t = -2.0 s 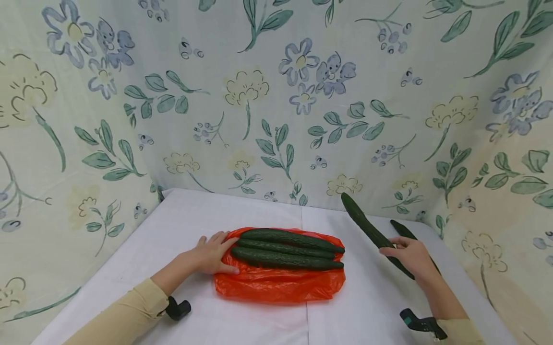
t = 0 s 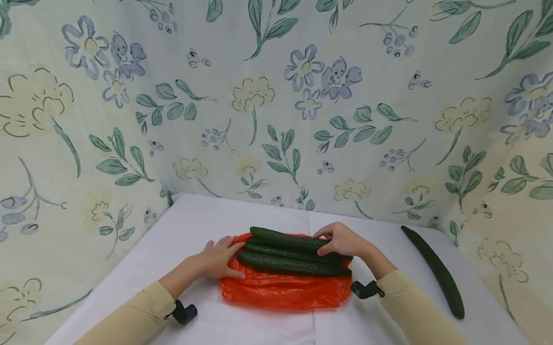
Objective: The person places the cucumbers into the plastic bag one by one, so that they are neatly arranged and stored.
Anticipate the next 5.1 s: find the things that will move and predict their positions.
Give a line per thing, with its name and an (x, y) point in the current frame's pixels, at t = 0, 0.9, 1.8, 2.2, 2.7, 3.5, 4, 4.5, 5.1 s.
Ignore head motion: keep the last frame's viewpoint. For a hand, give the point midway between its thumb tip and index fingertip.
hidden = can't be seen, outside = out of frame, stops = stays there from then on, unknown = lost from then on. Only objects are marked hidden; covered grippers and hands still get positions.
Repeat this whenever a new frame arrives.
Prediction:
right hand: (318, 248) (327, 239) (393, 234) (415, 238) (432, 246) (452, 266) (451, 276) stops

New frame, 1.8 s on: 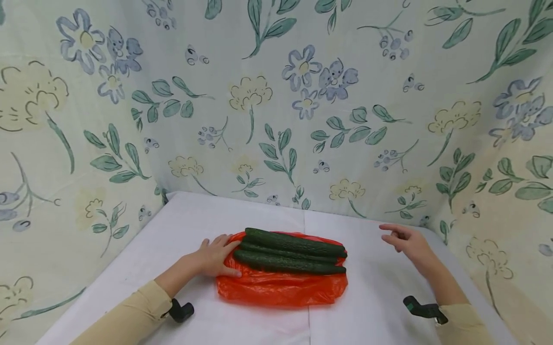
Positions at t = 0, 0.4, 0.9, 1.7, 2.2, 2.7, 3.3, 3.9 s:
right hand: (387, 232) (408, 236) (424, 244) (442, 264) (441, 273) (441, 274) (440, 274) (434, 266)

